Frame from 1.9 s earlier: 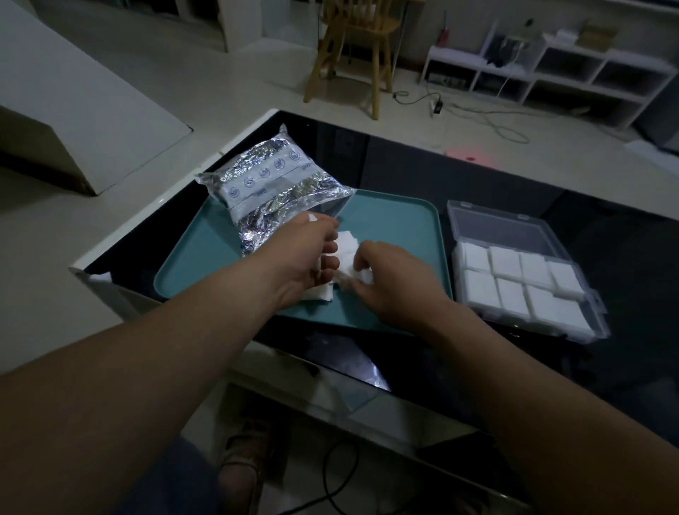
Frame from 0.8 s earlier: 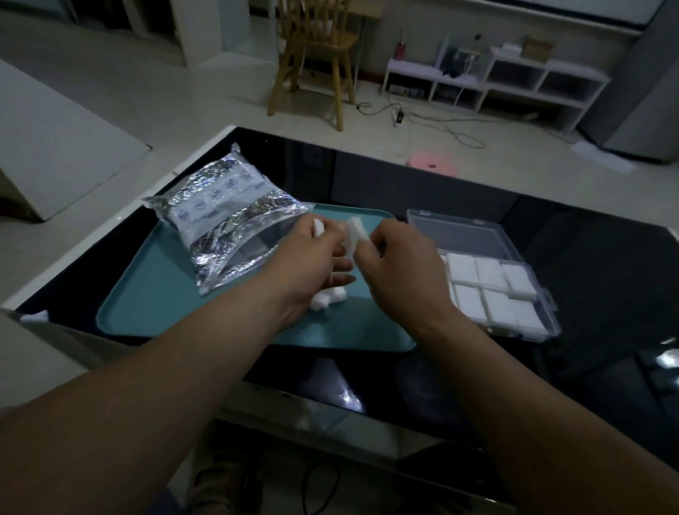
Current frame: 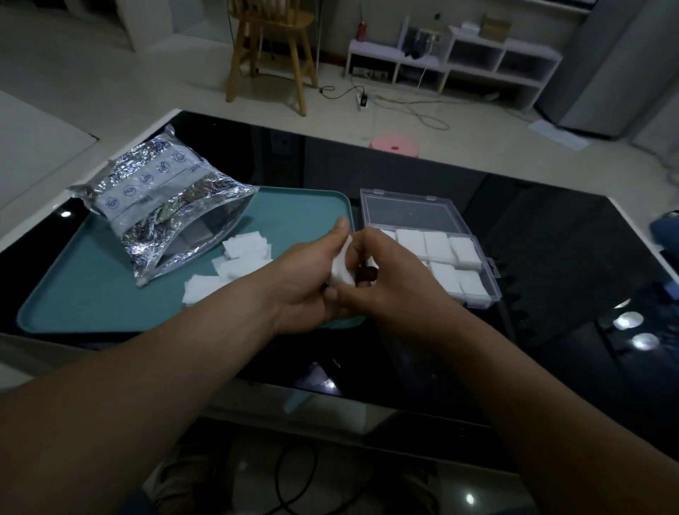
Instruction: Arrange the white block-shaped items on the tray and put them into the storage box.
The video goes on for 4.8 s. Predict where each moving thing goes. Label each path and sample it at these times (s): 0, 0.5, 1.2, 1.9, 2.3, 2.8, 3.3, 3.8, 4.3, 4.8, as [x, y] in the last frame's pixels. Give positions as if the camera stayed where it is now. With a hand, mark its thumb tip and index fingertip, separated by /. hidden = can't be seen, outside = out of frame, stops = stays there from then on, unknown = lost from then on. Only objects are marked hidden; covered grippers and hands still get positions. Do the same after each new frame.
stack of white square pads: [342, 265] [378, 273] [429, 246] [473, 277] [466, 279] [474, 281] stops
stack of white square pads: [242, 268] [242, 268] [242, 268] [242, 268] [242, 268] [242, 268] [251, 264] [250, 263] [288, 219] [314, 266]
left hand: [346, 219]/[376, 245] [384, 226]/[410, 258] [417, 245]/[433, 226] [452, 296]/[449, 288] [447, 289]/[450, 280] [225, 291]/[222, 269] [231, 294]/[215, 276] [215, 295]/[212, 273] [302, 206]/[304, 208] [323, 215]/[352, 244]
right hand: [328, 291]/[354, 268] [360, 297]/[385, 266] [430, 247]/[441, 243] [483, 273]/[486, 270] [479, 271]/[477, 271] [268, 283]/[276, 258] [265, 257]/[270, 258] [287, 239]/[288, 241] [294, 229]/[297, 239] [289, 285]/[316, 255]

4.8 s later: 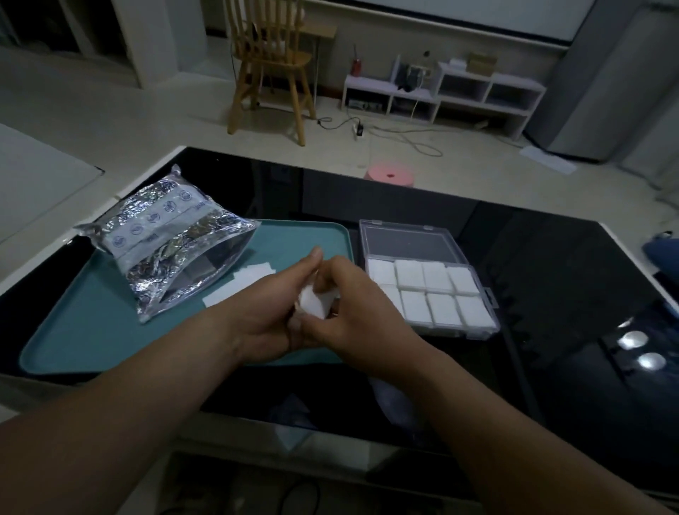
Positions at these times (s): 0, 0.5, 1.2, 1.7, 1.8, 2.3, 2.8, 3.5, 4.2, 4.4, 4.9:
stack of white square pads: [315, 301] [314, 286] [334, 275] [318, 267] [310, 261] [322, 269] [362, 278] [386, 281] [367, 274] [368, 277] [378, 277]
left hand: [323, 252]/[352, 279] [324, 257]/[339, 258] [345, 258]/[356, 248] [334, 278]/[342, 252] [326, 269]/[334, 247] [339, 274]/[347, 255] [364, 254]/[380, 251] [401, 269]/[405, 261] [377, 262]/[387, 251] [379, 263]/[387, 253] [378, 239]/[401, 252]
right hand: [291, 322]/[317, 292] [323, 294]/[336, 288] [341, 281]/[351, 285] [367, 256]/[368, 274] [399, 240]/[397, 250] [390, 265]/[394, 260] [364, 272]/[375, 268] [401, 273]/[401, 289] [469, 272]/[474, 267] [470, 275]/[474, 268] [378, 274]/[383, 270]

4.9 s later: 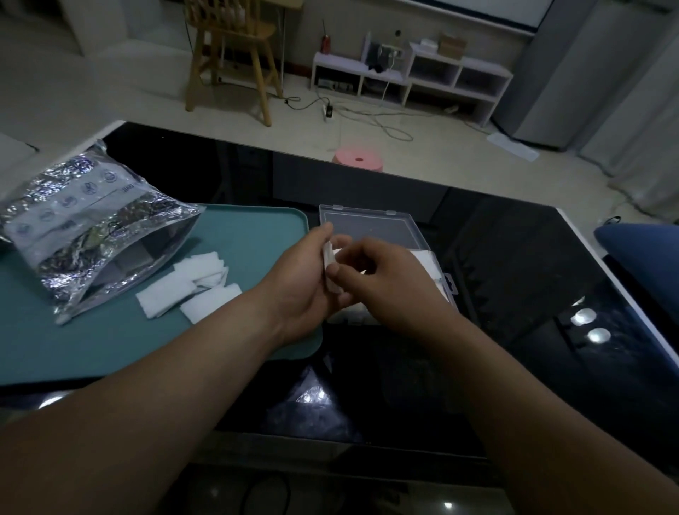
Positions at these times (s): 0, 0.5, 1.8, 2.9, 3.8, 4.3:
stack of white square pads: [331, 267] [340, 269] [353, 244] hidden hidden hidden
stack of white square pads: [165, 293] [165, 293] [165, 293] [165, 293] [208, 260] [252, 276]
left hand: [331, 226]/[355, 239] [340, 243]/[362, 248] [341, 241]/[347, 238] [180, 257]/[189, 254] [213, 268]/[222, 229] [258, 274]/[270, 234]
right hand: [329, 264]/[336, 260] [346, 258]/[342, 268] [395, 236]/[406, 235] [266, 262]/[264, 255] [242, 262]/[241, 265] [292, 267]/[294, 270]

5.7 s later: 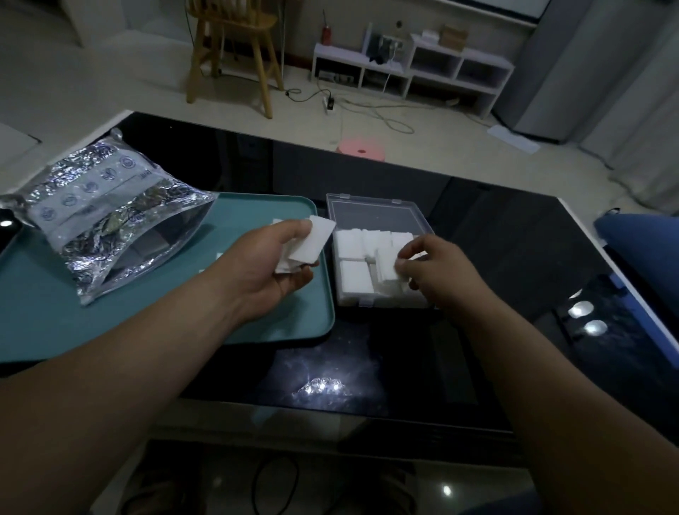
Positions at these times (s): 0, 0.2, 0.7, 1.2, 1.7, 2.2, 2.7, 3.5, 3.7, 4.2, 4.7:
stack of white square pads: [304, 242] [312, 248] [338, 260] [331, 274] [333, 263] [445, 245] [432, 250] hidden hidden hidden hidden
stack of white square pads: [230, 262] [230, 262] [230, 262] [230, 262] [230, 262] [230, 262] [230, 262] [250, 275] [246, 278] [272, 233] [176, 232]
left hand: [311, 229]/[316, 227] [317, 234]/[319, 232] [341, 243]/[349, 240] [348, 218]/[370, 250] [346, 227]/[366, 237] [384, 232]/[387, 227] [393, 295]/[392, 288] [247, 284]/[248, 267] [234, 271]/[228, 274] [275, 247]/[286, 238] [196, 208]/[209, 189]
right hand: [397, 264]/[400, 260] [391, 273]/[393, 271] [359, 244]/[356, 259] [341, 260]/[345, 271] [353, 244]/[365, 235] [456, 247]/[459, 243] [426, 279]/[424, 277] [292, 248]/[296, 254] [282, 252]/[284, 258] [285, 226]/[286, 233] [239, 272]/[247, 256]

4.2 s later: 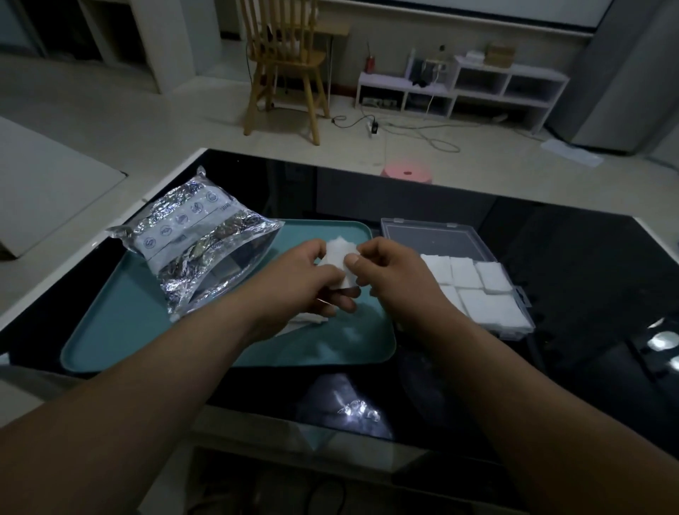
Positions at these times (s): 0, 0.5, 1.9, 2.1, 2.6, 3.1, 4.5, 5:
stack of white square pads: [338, 260] [249, 260] [461, 285] [409, 270] [354, 245] [349, 262] [444, 301] [489, 286]
left hand: [342, 273]/[351, 264] [273, 238]/[284, 220] [444, 266]/[460, 257] [404, 245]/[409, 243] [325, 217]/[330, 218] [354, 245]/[368, 229] [440, 240]/[461, 280] [462, 265]/[477, 263]
right hand: [351, 253]/[351, 260] [306, 296]/[313, 281] [448, 272]/[442, 285] [407, 276]/[400, 282] [365, 252]/[360, 259] [366, 251]/[377, 263] [405, 327]/[427, 291] [473, 286]/[482, 284]

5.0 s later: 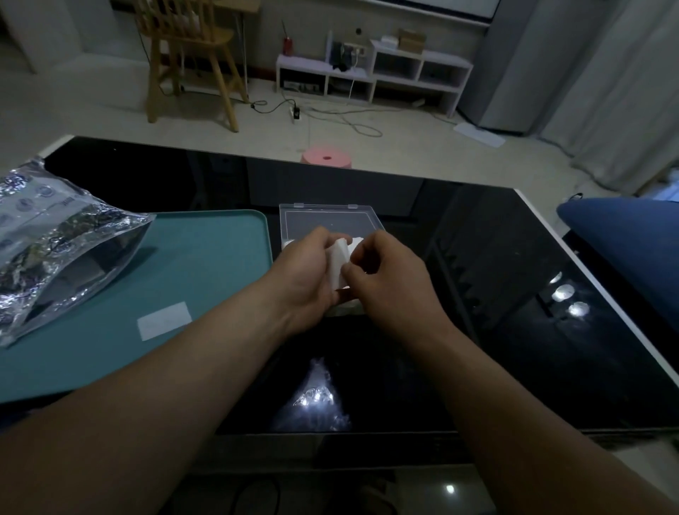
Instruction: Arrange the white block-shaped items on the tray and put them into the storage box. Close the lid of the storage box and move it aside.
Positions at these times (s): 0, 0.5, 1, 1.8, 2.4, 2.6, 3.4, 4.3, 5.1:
clear plastic storage box with hinged lid: [339, 253] [339, 253] [339, 253] [339, 253] [339, 253] [343, 260] [352, 276] [354, 270] [356, 271]
stack of white square pads: [339, 263] [396, 249] [387, 283] [383, 283] [383, 283] [383, 283] [383, 283] hidden hidden
left hand: [336, 245]/[354, 242] [354, 255]/[366, 243] [359, 294]/[359, 294] [337, 276]/[338, 245] [272, 221]/[268, 218] [269, 219]/[270, 230] [299, 238]/[301, 254] [329, 311]/[322, 275] [324, 294]/[322, 264]
right hand: [347, 265]/[353, 262] [404, 247]/[408, 240] [400, 279]/[396, 274] [362, 272]/[367, 240] [392, 219]/[385, 234] [383, 231]/[381, 243] [409, 242]/[400, 245] [380, 311]/[397, 279] [395, 299]/[399, 277]

